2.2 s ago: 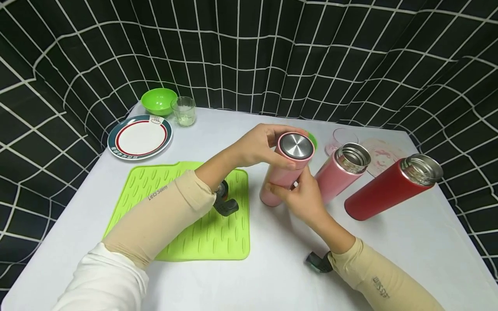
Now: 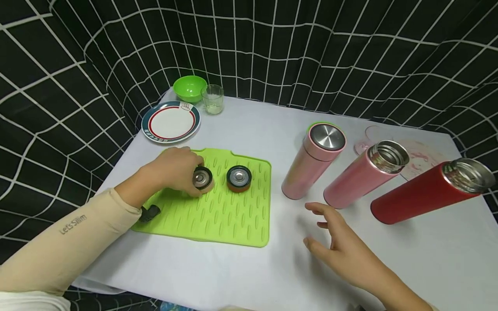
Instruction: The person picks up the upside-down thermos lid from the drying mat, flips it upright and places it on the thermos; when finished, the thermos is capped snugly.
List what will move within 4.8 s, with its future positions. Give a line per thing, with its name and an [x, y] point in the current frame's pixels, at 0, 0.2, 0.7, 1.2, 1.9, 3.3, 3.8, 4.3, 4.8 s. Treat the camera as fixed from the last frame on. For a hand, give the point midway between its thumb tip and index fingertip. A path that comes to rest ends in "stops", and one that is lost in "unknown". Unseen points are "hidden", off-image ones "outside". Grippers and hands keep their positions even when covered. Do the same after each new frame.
pink thermos lid with steel top: [202, 179] [202, 177] [259, 210] [274, 208] [285, 204] [342, 199] [342, 202] [337, 202] [335, 201]
pink thermos bottle: [363, 176] [363, 176] [363, 176] [363, 176] [363, 176] [309, 223] stops
left hand: [206, 184] [205, 183] [256, 210] [283, 211] [292, 210] [343, 202] [342, 203] [345, 204] [341, 201]
right hand: [310, 222] [306, 224] [273, 211] [280, 211] [321, 202] [302, 228] [302, 231] [301, 227] [300, 225]

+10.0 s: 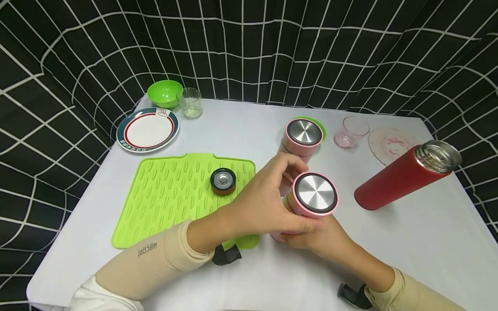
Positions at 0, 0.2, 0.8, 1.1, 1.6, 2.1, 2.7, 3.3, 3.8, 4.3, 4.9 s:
pink thermos lid with steel top: [314, 196] [313, 197] [314, 198] [313, 198] [312, 201] [354, 196] [366, 144] stops
red thermos lid with steel top: [223, 181] [223, 181] [223, 181] [223, 181] [223, 181] [223, 181] [223, 181] [224, 180] [249, 209] [273, 233] [273, 223]
pink thermos bottle: [293, 217] [292, 220] [291, 220] [292, 220] [291, 222] [327, 216] [341, 170] stops
left hand: [320, 198] [317, 195] [316, 196] [319, 199] [326, 202] [275, 175] [232, 177] [231, 182] [256, 212] [284, 227] [285, 229]
right hand: [288, 229] [288, 229] [287, 228] [288, 230] [289, 228] [314, 222] [334, 173] [340, 180] [300, 219] [277, 223] [289, 232]

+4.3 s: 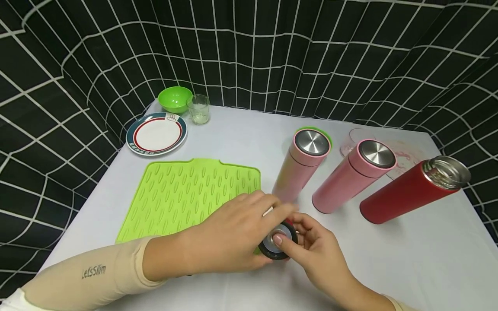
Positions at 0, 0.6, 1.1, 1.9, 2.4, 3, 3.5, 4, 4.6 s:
red thermos lid with steel top: [278, 240] [278, 230] [270, 203] [260, 195] [324, 194] [346, 213] stops
red thermos bottle: [412, 191] [412, 191] [412, 191] [405, 212] [325, 236] [312, 233] stops
left hand: [289, 236] [290, 237] [280, 211] [270, 202] [324, 200] [348, 219] [343, 216] stops
right hand: [282, 230] [295, 240] unknown

